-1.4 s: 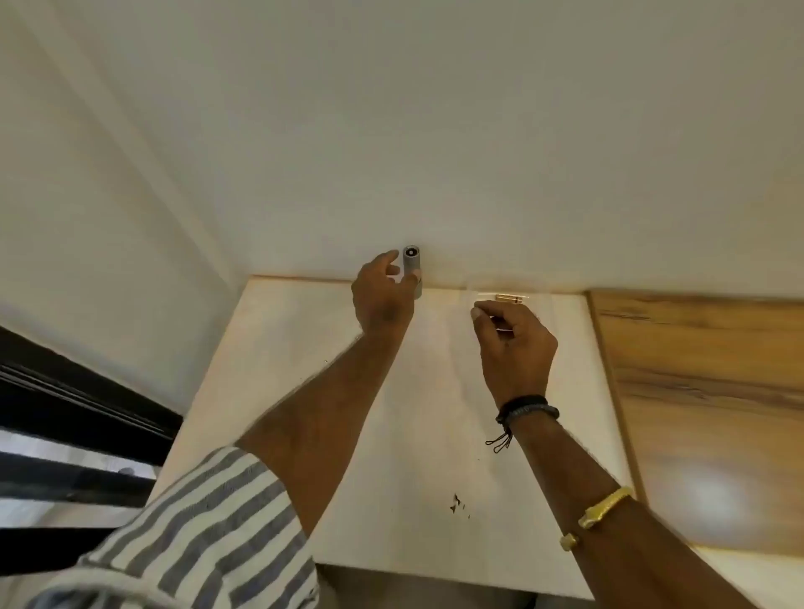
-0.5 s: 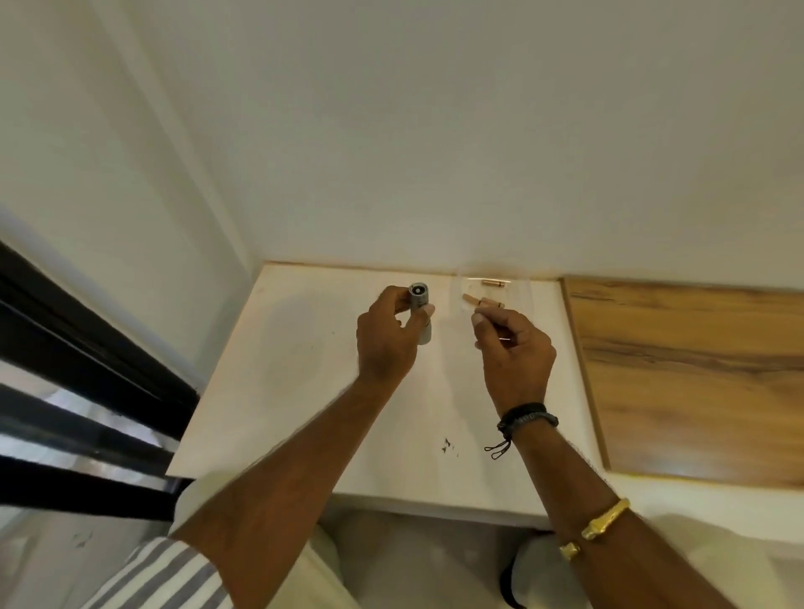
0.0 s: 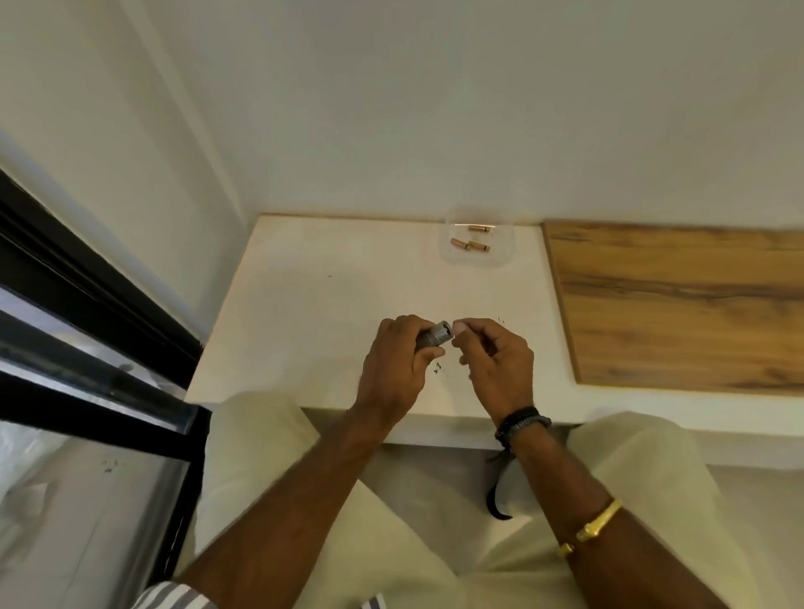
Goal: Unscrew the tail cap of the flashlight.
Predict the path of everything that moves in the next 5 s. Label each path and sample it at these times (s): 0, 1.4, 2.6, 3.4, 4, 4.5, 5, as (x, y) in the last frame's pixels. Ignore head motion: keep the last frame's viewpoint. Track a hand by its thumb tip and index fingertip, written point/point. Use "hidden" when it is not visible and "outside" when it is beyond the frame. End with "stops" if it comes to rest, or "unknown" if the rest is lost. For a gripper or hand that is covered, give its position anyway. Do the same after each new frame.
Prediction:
gray metal flashlight body: (426, 339) (432, 373) (433, 376) stops
flashlight tail cap: (445, 330) (455, 371) (457, 374) (460, 374) stops
left hand: (440, 349)/(430, 333) (445, 377)/(441, 363) (446, 381)/(443, 364) stops
right hand: (464, 330)/(458, 328) (458, 375)/(456, 363) (456, 377)/(454, 364) (454, 381)/(455, 354) (452, 381)/(457, 351) (461, 387)/(454, 366) (460, 374)/(460, 365)

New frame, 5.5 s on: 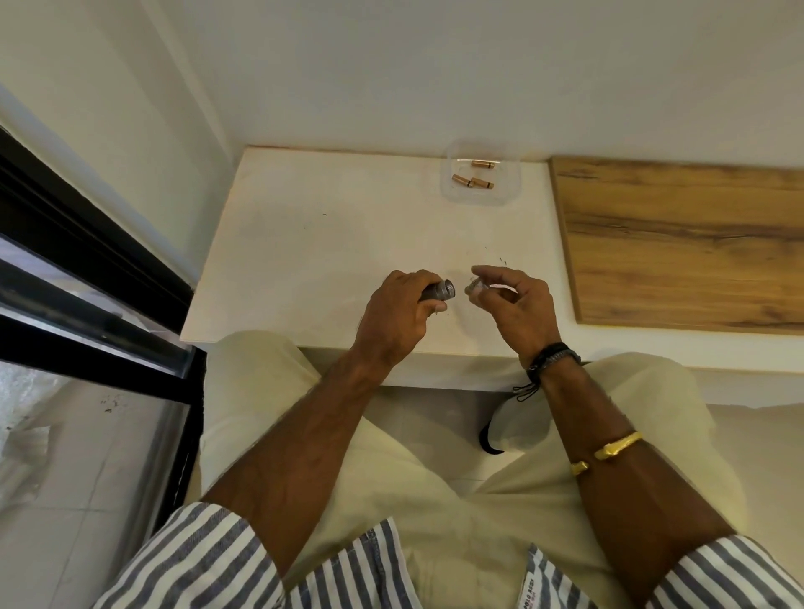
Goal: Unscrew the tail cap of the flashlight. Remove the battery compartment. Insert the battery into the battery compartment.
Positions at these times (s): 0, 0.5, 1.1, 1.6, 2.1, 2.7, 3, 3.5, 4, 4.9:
gray metal flashlight body: (432, 293) (432, 281) (430, 280) (433, 286) (444, 286) (419, 244) stops
flashlight tail cap: (475, 288) (503, 270) stops
black battery compartment: hidden hidden hidden hidden (459, 296) (476, 277) (475, 273) (472, 270) (455, 277) (433, 307)
silver and orange battery: hidden hidden hidden hidden (464, 296) (477, 275) (477, 270) (474, 267) (456, 273) (438, 307)
left hand: (441, 300)/(436, 282) (440, 289)/(438, 274) (437, 288)/(435, 273) (428, 294)/(441, 275) (438, 283)/(450, 275) (425, 253)/(418, 237) (420, 247)/(414, 233) (420, 248)/(411, 230) (425, 276)/(423, 266) (430, 292)/(430, 290)
right hand: (474, 289)/(473, 271) (498, 270)/(507, 268) (500, 271)/(509, 264) (466, 286)/(457, 283) (470, 294)/(458, 291) (488, 285)/(488, 278) (489, 283)/(488, 275) (485, 282)/(485, 273) (468, 287)/(470, 281) (448, 314)/(443, 302)

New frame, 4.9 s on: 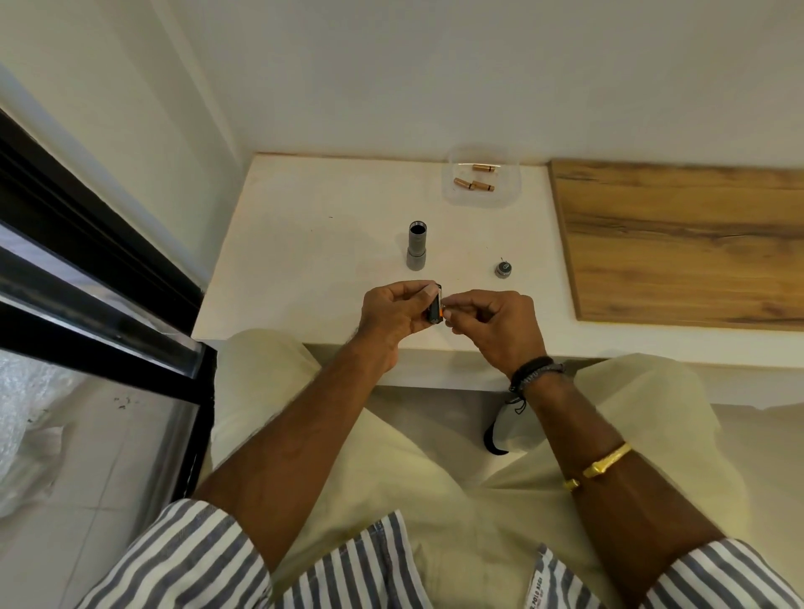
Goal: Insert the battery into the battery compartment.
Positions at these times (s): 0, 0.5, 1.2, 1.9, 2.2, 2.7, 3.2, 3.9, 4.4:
black battery compartment: (435, 304) (434, 311) (433, 299) (421, 296) (425, 289) (436, 296) (444, 301) stops
silver and orange battery: (440, 303) (441, 308) (457, 287) (505, 269) (504, 264) (508, 266) stops
copper battery with dark band: hidden hidden hidden (421, 293) (424, 287) (437, 294) (448, 301) hidden hidden
left hand: (432, 290)/(432, 288) (432, 296)/(432, 298) (425, 291)/(428, 292) (411, 284)/(425, 285) (414, 279)/(427, 279) (429, 290)/(435, 282) (440, 298)/(442, 282) (447, 305)/(446, 288) (443, 300)/(441, 284)
right hand: (450, 310)/(445, 299) (449, 313)/(445, 298) (465, 295)/(464, 288) (508, 277)/(509, 271) (509, 273)/(509, 269) (494, 281)/(492, 273) (452, 300)/(448, 295) (457, 309)/(454, 302) (450, 295)/(450, 294)

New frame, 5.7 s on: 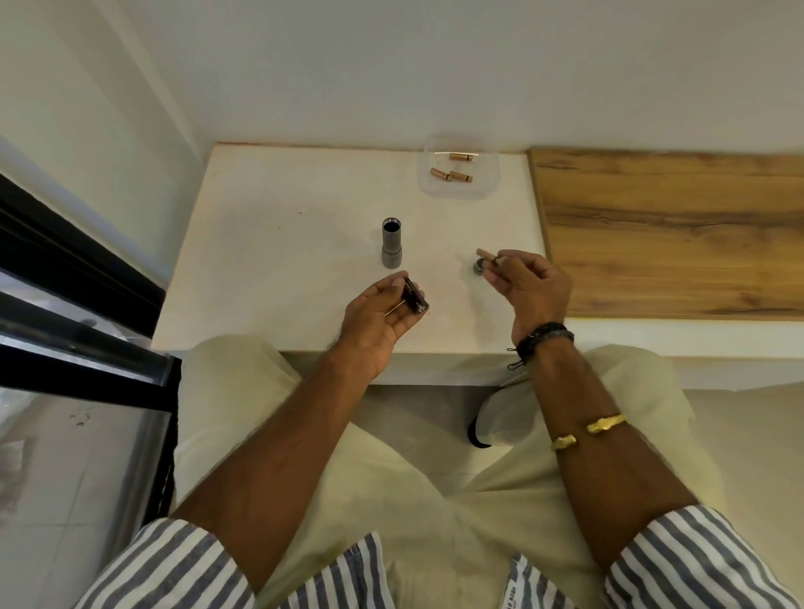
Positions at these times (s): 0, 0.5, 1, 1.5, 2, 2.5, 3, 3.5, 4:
black battery compartment: (413, 296) (419, 297) (412, 303) (418, 305) (425, 312) (430, 312) (432, 311) (421, 301) (424, 301)
copper battery with dark band: (487, 256) (501, 263) stops
black and copper battery: hidden hidden (412, 300) (419, 305) (430, 311) (436, 313) (438, 309) (444, 290) (518, 262)
left hand: (403, 288)/(408, 281) (410, 290)/(420, 276) (405, 301)/(422, 284) (407, 294)/(417, 280) (420, 303)/(426, 287) (424, 308)/(432, 286) (426, 304)/(430, 285) (414, 296)/(416, 283) (414, 296)/(419, 284)
right hand: (496, 266)/(497, 260) (504, 267)/(507, 265) (501, 260)/(508, 257) (437, 300)/(431, 292) (433, 306)/(434, 304) (436, 307)/(436, 303) (441, 302)/(443, 296) (456, 286)/(457, 273) (518, 275)/(524, 265)

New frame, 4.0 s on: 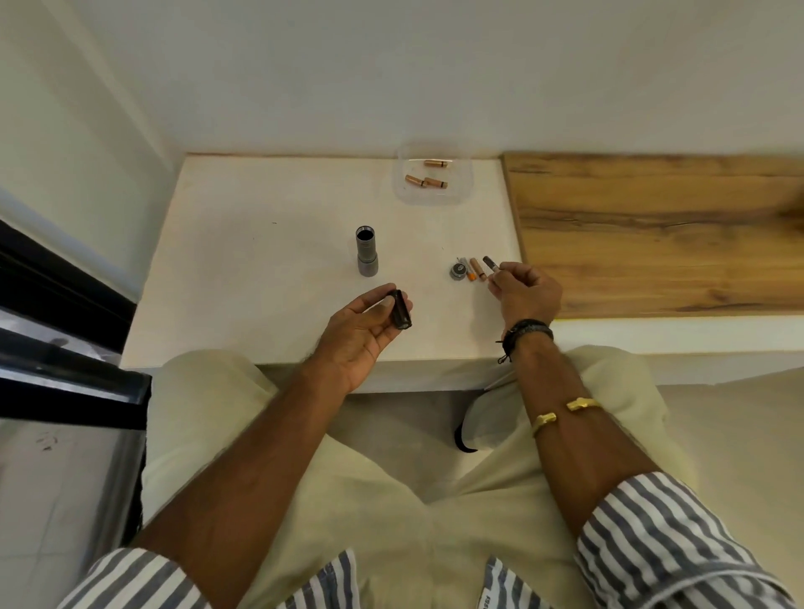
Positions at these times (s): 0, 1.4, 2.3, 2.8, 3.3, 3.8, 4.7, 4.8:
black battery compartment: (400, 309) (385, 291) (380, 285) (387, 293) (398, 308) (398, 316) (400, 305) (398, 302)
copper AAA battery: (435, 183) (435, 183) (422, 226) (414, 255) (412, 301) (401, 318) (401, 305) (397, 302)
left hand: (389, 304)/(394, 292) (374, 286)/(380, 273) (367, 280)/(373, 268) (378, 288)/(384, 274) (389, 301)/(396, 289) (394, 306)/(397, 295) (395, 300)/(400, 291) (394, 297)/(398, 289)
right hand: (493, 280)/(499, 270) (431, 187)/(428, 182) (423, 172)/(420, 171) (430, 255)/(422, 244) (423, 288)/(421, 279) (406, 301)/(405, 296) (419, 285)/(421, 280) (421, 272)/(423, 267)

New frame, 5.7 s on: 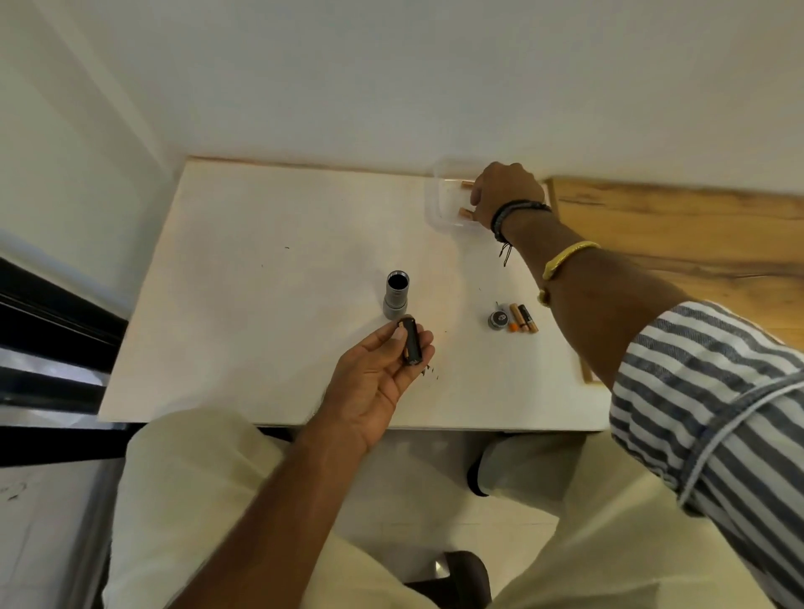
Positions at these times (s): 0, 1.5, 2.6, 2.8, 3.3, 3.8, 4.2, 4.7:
black battery compartment: (411, 342) (436, 370) (436, 379) (431, 366) (412, 347) (403, 335) (409, 339) (418, 351)
copper AAA battery: (469, 215) (458, 385) (439, 372) (431, 364) (407, 345) hidden hidden hidden
copper AAA battery: (470, 186) (470, 186) (470, 186) (470, 186) (470, 186) (470, 186) (475, 200) (484, 224)
left hand: (404, 336)/(413, 326) (430, 367)/(436, 347) (428, 373)/(437, 356) (426, 364)/(432, 351) (408, 348)/(413, 337) (393, 339)/(400, 325) (398, 344)/(406, 327) (412, 354)/(417, 336)
right hand: (473, 211)/(480, 198) (472, 393)/(465, 372) (450, 395)/(443, 379) (466, 361)/(463, 348) (486, 239)/(484, 232) (478, 187)/(465, 178) (481, 192)/(461, 192) (490, 232)/(475, 221)

